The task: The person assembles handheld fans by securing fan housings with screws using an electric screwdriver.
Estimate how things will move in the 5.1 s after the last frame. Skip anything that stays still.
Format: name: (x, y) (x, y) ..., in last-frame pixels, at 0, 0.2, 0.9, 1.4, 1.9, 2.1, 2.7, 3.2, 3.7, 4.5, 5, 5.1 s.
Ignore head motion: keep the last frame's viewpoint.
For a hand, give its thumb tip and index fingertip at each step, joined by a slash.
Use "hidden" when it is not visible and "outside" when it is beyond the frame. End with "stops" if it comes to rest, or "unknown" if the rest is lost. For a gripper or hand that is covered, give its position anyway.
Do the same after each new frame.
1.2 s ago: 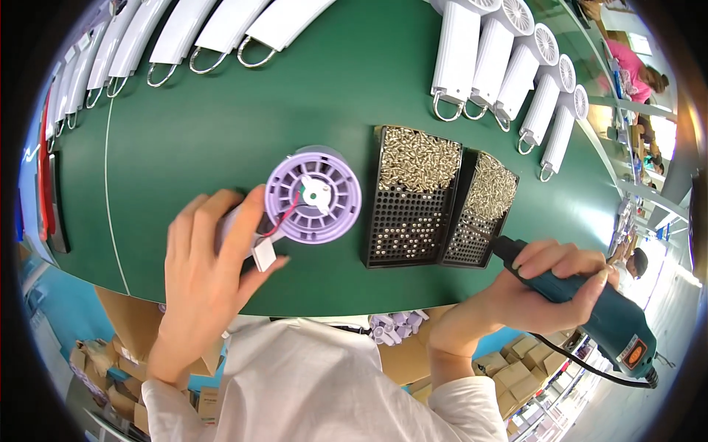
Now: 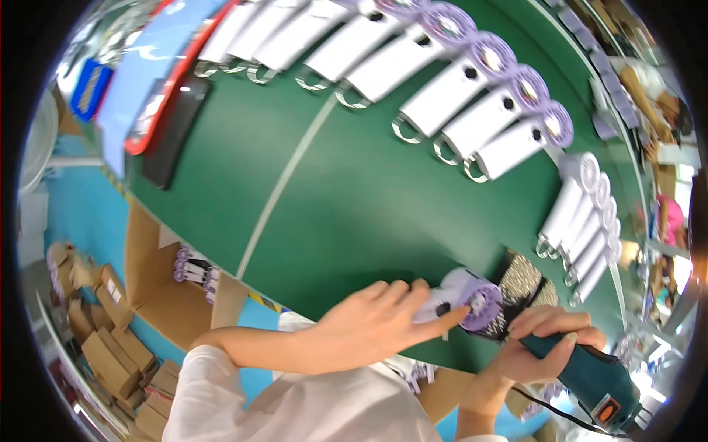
white and lilac handheld fan: (442, 306) (440, 303) (316, 220) (206, 120) (215, 135) stops
white and lilac handheld fan: (603, 119) (603, 119) (603, 119) (603, 119) (603, 119) (603, 119) (612, 82) (456, 235) (391, 272) (398, 278) (402, 285) (403, 285)
teal electric screwdriver: (581, 372) (583, 367) (597, 362) (587, 350) (587, 355) (589, 359) (590, 356) (593, 363) (576, 372) (573, 377) (581, 340) (583, 337)
left hand: (406, 324)/(459, 307) (404, 322)/(455, 302) (311, 244)/(318, 200) (211, 147)/(192, 97) (523, 61)/(542, 46) (558, 70)/(567, 45) (608, 78)/(592, 35) (391, 321)/(457, 195) (344, 325)/(398, 264) (385, 330)/(406, 263) (390, 327)/(408, 268) (391, 327)/(409, 268)
right hand: (577, 343)/(580, 331) (572, 333)/(578, 323) (609, 344)/(608, 337) (600, 337)/(598, 331) (594, 337)/(598, 331) (595, 337)/(595, 332) (596, 330)/(598, 327) (603, 350)/(608, 341) (582, 353)/(593, 344) (592, 369)/(599, 354) (613, 336)/(615, 312) (613, 331)/(618, 306)

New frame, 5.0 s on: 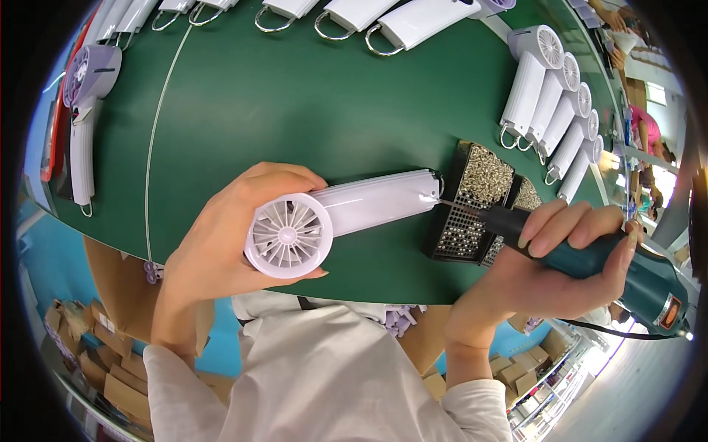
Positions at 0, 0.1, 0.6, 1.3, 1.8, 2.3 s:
white and lilac handheld fan: (340, 212) (340, 212) (343, 212) (344, 215) (259, 212) (231, 249)
teal electric screwdriver: (592, 260) (593, 255) (589, 253) (592, 272) (602, 313) (587, 288)
left hand: (321, 268)/(310, 184) (322, 268)/(311, 183) (325, 265)/(313, 185) (317, 266)/(310, 188) (238, 319)/(151, 140) unknown
right hand: (635, 254)/(634, 217) (633, 246)/(636, 209) (623, 233)/(625, 200) (589, 245)/(603, 212) (631, 322)/(640, 291) (597, 267)/(607, 249)

